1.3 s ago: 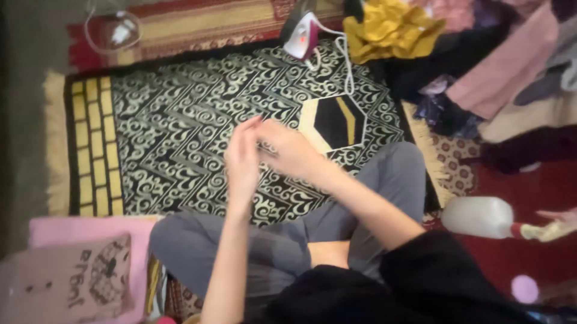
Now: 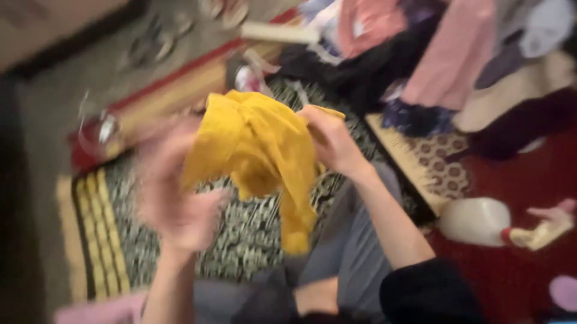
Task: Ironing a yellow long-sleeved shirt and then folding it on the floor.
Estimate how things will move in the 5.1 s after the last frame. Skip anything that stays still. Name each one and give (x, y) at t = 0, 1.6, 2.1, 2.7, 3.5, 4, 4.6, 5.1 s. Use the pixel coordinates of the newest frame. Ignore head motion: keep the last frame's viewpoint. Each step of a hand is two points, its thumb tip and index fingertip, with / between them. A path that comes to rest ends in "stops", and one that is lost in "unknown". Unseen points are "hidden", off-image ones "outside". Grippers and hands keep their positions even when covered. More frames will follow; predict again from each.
yellow long-sleeved shirt: (257, 144) (243, 193) (261, 182) (253, 194) (61, 212) (246, 188) (256, 195) (256, 195)
white spray bottle: (485, 223) (485, 223) (485, 223) (485, 223) (485, 223) (485, 223) (485, 223) (518, 230)
left hand: (191, 152)/(195, 128) (171, 250)/(167, 242) (240, 245)/(234, 248) (196, 286)/(226, 271) unknown
right hand: (302, 133)/(297, 114) (182, 144)/(182, 121) (296, 249)/(290, 232) (310, 204)/(301, 205) (271, 79)/(276, 80) (305, 201)/(309, 198) (330, 203)/(326, 194) (566, 230)/outside

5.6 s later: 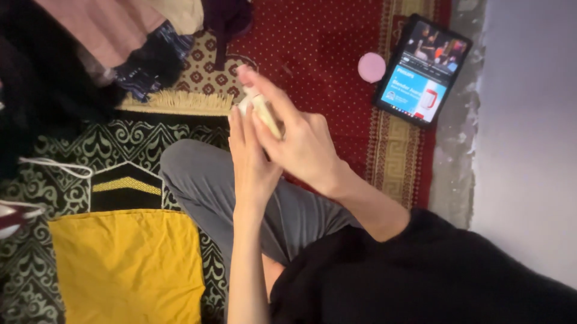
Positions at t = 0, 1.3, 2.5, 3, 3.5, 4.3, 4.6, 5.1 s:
yellow long-sleeved shirt: (128, 270) (128, 270) (120, 300) (121, 281) (133, 292) (119, 299) (171, 294) outside
white spray bottle: (255, 108) outside outside outside outside (238, 313) (221, 321) outside
left hand: (280, 142)/(247, 103) outside outside outside outside outside unknown
right hand: (256, 119)/(256, 77) outside outside outside outside outside outside outside

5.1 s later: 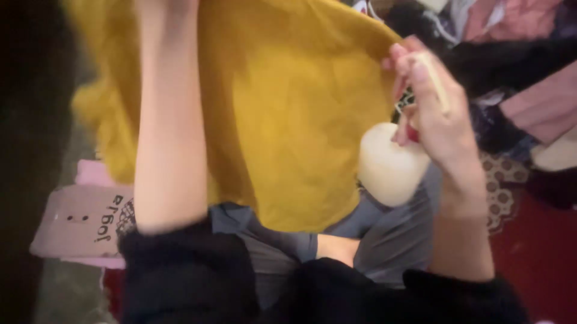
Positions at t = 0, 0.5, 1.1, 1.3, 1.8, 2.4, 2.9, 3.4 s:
yellow long-sleeved shirt: (279, 112) (282, 121) (280, 126) (269, 130) (287, 131) (312, 120) (372, 105) (412, 164)
white spray bottle: (397, 155) (343, 203) (348, 209) (366, 231) (336, 239) (469, 208) (553, 133) outside
left hand: (238, 8)/(236, 21) (223, 154)/(208, 165) (244, 177)/(253, 174) (242, 192)/(250, 188) (249, 184)/(243, 164) (249, 185)/(250, 166) (433, 177)/(397, 123) (429, 203)/(425, 175)
right hand: (420, 74)/(406, 56) (327, 142)/(318, 144) (342, 149)/(332, 154) (364, 170)/(350, 171) (292, 233)/(306, 230) (465, 205)/(442, 185) (530, 147)/(554, 118) outside

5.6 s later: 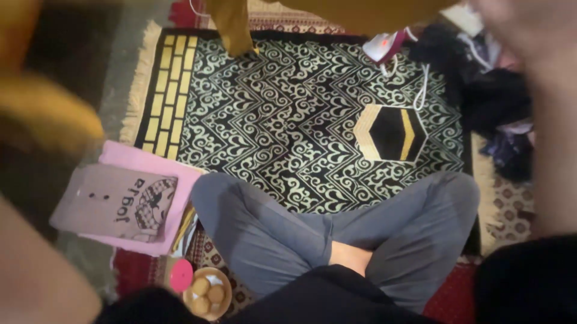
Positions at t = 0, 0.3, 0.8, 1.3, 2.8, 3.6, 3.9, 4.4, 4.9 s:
yellow long-sleeved shirt: (334, 11) (306, 86) (311, 137) (310, 142) (300, 134) (302, 139) (300, 131) (312, 127) (312, 127)
left hand: (68, 80)/(77, 46) (216, 191)/(217, 184) (235, 114)/(232, 121) (254, 82)/(252, 89) (213, 103)/(215, 115) (229, 140)/(225, 134) (231, 131)/(220, 113) (315, 160)/(315, 139) (318, 165)/(314, 142)

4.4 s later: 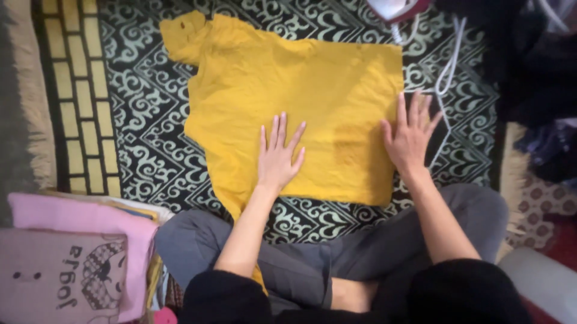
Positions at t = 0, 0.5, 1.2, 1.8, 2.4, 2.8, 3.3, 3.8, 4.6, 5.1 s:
yellow long-sleeved shirt: (298, 119) (298, 119) (298, 119) (298, 119) (298, 119) (298, 119) (285, 117) (279, 126) (279, 125) (283, 123)
white and magenta iron: (397, 9) (397, 9) (372, 48) (350, 72) (272, 64) (270, 63) (374, 69) (376, 76) (299, 64) (292, 62)
left hand: (303, 148)/(303, 121) (307, 155)/(302, 126) (302, 149)/(277, 120) (304, 150)/(279, 122) (305, 150)/(280, 122) (305, 149)/(280, 121) (211, 94)/(203, 84) outside (207, 42)/(196, 40) (211, 43)/(202, 44)
right hand: (374, 124)/(384, 99) (392, 94)/(403, 70) (386, 69)/(395, 56) (343, 84)/(365, 70) (259, 67)/(282, 53) (259, 69)/(279, 52) (365, 72)/(386, 52) (365, 79)/(391, 63) (290, 66)/(312, 54) (282, 63)/(305, 50)

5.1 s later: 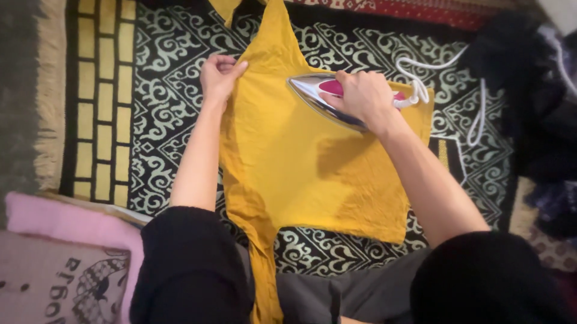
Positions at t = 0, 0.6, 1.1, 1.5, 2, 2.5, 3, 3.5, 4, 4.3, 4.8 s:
yellow long-sleeved shirt: (316, 153) (323, 152) (323, 152) (323, 152) (314, 152) (320, 159) (320, 150) (323, 143) (323, 151) (320, 156) (321, 168)
white and magenta iron: (335, 97) (296, 102) (284, 99) (301, 107) (382, 166) (328, 153) (287, 169) (270, 163) (263, 167) (286, 182) (359, 205)
left hand: (243, 63)/(233, 63) (230, 80)/(226, 93) (217, 82)/(216, 87) (200, 133)/(201, 141) (232, 153)/(221, 161) (225, 155)/(205, 153) (237, 191)/(215, 180) (235, 194)/(213, 182) (234, 197)/(214, 181) (224, 180)/(213, 178) (245, 180)/(226, 173)
right hand: (321, 95)/(342, 84) (280, 99)/(302, 90) (271, 99)/(289, 85) (286, 110)/(303, 93) (369, 173)/(384, 158) (312, 154)/(333, 149) (269, 177)/(291, 164) (254, 176)/(271, 156) (245, 177)/(264, 156) (270, 191)/(288, 170) (346, 211)/(363, 197)

